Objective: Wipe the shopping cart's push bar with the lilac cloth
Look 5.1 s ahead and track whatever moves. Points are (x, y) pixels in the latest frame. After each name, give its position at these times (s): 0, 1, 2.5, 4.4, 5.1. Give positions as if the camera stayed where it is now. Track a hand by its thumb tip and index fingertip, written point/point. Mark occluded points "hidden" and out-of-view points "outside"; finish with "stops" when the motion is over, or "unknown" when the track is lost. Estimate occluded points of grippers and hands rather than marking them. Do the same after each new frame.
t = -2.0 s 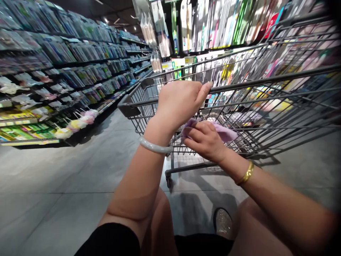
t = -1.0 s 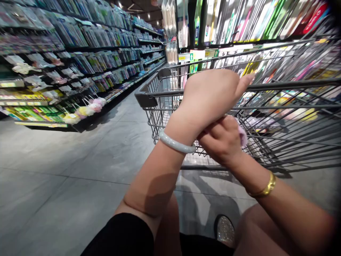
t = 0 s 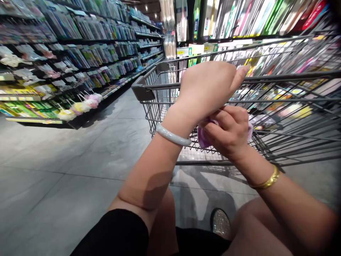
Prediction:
lilac cloth: (218, 133) (218, 123) (238, 122) outside (323, 70)
dark wire shopping cart: (237, 108) (242, 109) (251, 107) (261, 115) (238, 122)
left hand: (262, 61)/(227, 87) (261, 63)/(227, 88) (251, 63)/(222, 90) (254, 67)/(210, 99) (188, 71)/(171, 101)
right hand: (203, 126)/(201, 127) (212, 128)/(209, 127) (230, 125)/(231, 122) outside (331, 62)/(312, 53)

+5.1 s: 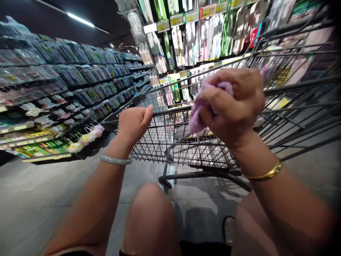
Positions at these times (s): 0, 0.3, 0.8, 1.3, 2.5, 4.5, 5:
lilac cloth: (207, 103) (192, 114) (205, 111) (229, 104) (204, 123) (242, 111) (242, 113)
dark wire shopping cart: (197, 132) (189, 129) (192, 130) (193, 128) (175, 126) (184, 125) (190, 122)
left hand: (152, 107)/(149, 126) (158, 103)/(158, 116) (193, 97)/(175, 120) (202, 103)/(179, 120) (199, 97)/(180, 111) (230, 94)/(220, 101) (235, 88)/(216, 100)
right hand: (206, 100)/(199, 96) (192, 108)/(187, 104) (202, 110)/(199, 104) (223, 116)/(220, 116) (198, 129)/(196, 129) (234, 123)/(229, 118) unknown

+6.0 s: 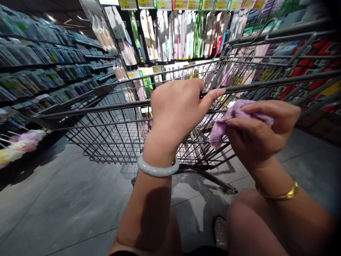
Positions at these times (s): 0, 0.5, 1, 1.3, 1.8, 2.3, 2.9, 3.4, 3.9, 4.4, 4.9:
lilac cloth: (235, 119) (214, 131) (210, 144) (201, 154) (196, 156) (200, 155) (204, 140) (228, 128) (228, 126) (246, 118) (242, 121)
dark wire shopping cart: (176, 124) (175, 125) (176, 123) (176, 122) (171, 123) (173, 124) (175, 127) (179, 129) (181, 130) (185, 129) (191, 130)
left hand: (229, 91)/(199, 103) (224, 89)/(197, 103) (221, 85)/(195, 103) (224, 90)/(195, 104) (221, 89)/(194, 104) (223, 90)/(192, 106) (224, 91)/(189, 107) (225, 90)/(190, 107) (221, 90)/(189, 107) (212, 83)/(189, 106) (202, 82)/(187, 106)
right hand: (220, 128)/(223, 126) (202, 138)/(202, 137) (185, 153)/(183, 154) (174, 166)/(174, 168) (175, 169)/(175, 171) (177, 168)/(179, 169) (197, 150)/(196, 148) (215, 137)/(217, 136) (216, 136)/(217, 135) (230, 130)/(235, 129) (228, 132)/(233, 130)

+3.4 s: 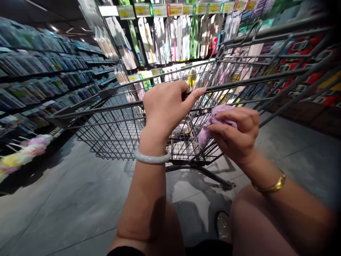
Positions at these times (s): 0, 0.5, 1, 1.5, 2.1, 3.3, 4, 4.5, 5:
lilac cloth: (217, 122) (217, 120) (232, 112) (229, 115) (224, 122) (232, 119) (248, 113) (252, 115) (258, 117)
dark wire shopping cart: (173, 124) (175, 125) (179, 124) (184, 125) (188, 121) (175, 127) (183, 125) (175, 127) (171, 132)
left hand: (209, 89)/(182, 105) (207, 89)/(182, 105) (199, 83)/(182, 104) (191, 82)/(181, 104) (193, 86)/(182, 104) (188, 86)/(179, 106) (187, 83)/(188, 83) (220, 88)/(195, 102) (196, 80)/(182, 104)
right hand: (207, 131)/(207, 129) (208, 130)/(208, 129) (219, 124)/(222, 122) (219, 126)/(221, 123) (214, 133)/(213, 132) (219, 131)/(219, 129) (225, 129)/(229, 124) unknown

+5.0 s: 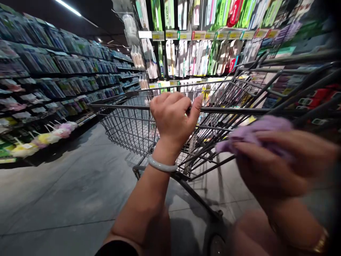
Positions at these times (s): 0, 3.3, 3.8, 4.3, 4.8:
lilac cloth: (256, 135) hidden hidden hidden outside
dark wire shopping cart: (178, 135) (159, 134) (165, 131) (172, 132) (188, 129)
left hand: (205, 97)/(191, 114) (223, 110)/(192, 127) (203, 116)/(198, 114) (275, 111)/(238, 116) (252, 111)/(219, 119)

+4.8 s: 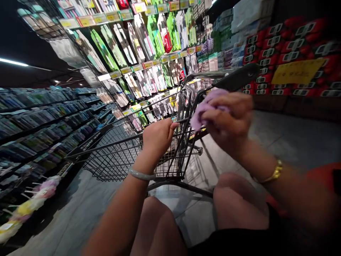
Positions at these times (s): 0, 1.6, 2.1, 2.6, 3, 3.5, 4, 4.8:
lilac cloth: (209, 108) (200, 87) (218, 57) (202, 70) (207, 70) (205, 77) (177, 97) (111, 112)
dark wire shopping cart: (152, 146) (137, 137) (130, 137) (123, 141) (125, 140) (118, 151) (66, 170) (73, 169)
left hand: (178, 125)/(170, 131) (214, 98)/(203, 94) (217, 95)/(202, 111) (214, 97)/(200, 112) (212, 98)/(196, 114) (203, 110)/(188, 128) (126, 160)/(145, 162) outside/(14, 212)
right hand: (203, 122)/(201, 120) (195, 93)/(193, 91) (223, 44)/(222, 44) (199, 71)/(200, 74) (209, 69)/(211, 72) (203, 72)/(201, 75) (179, 85)/(179, 93) (115, 113)/(116, 120)

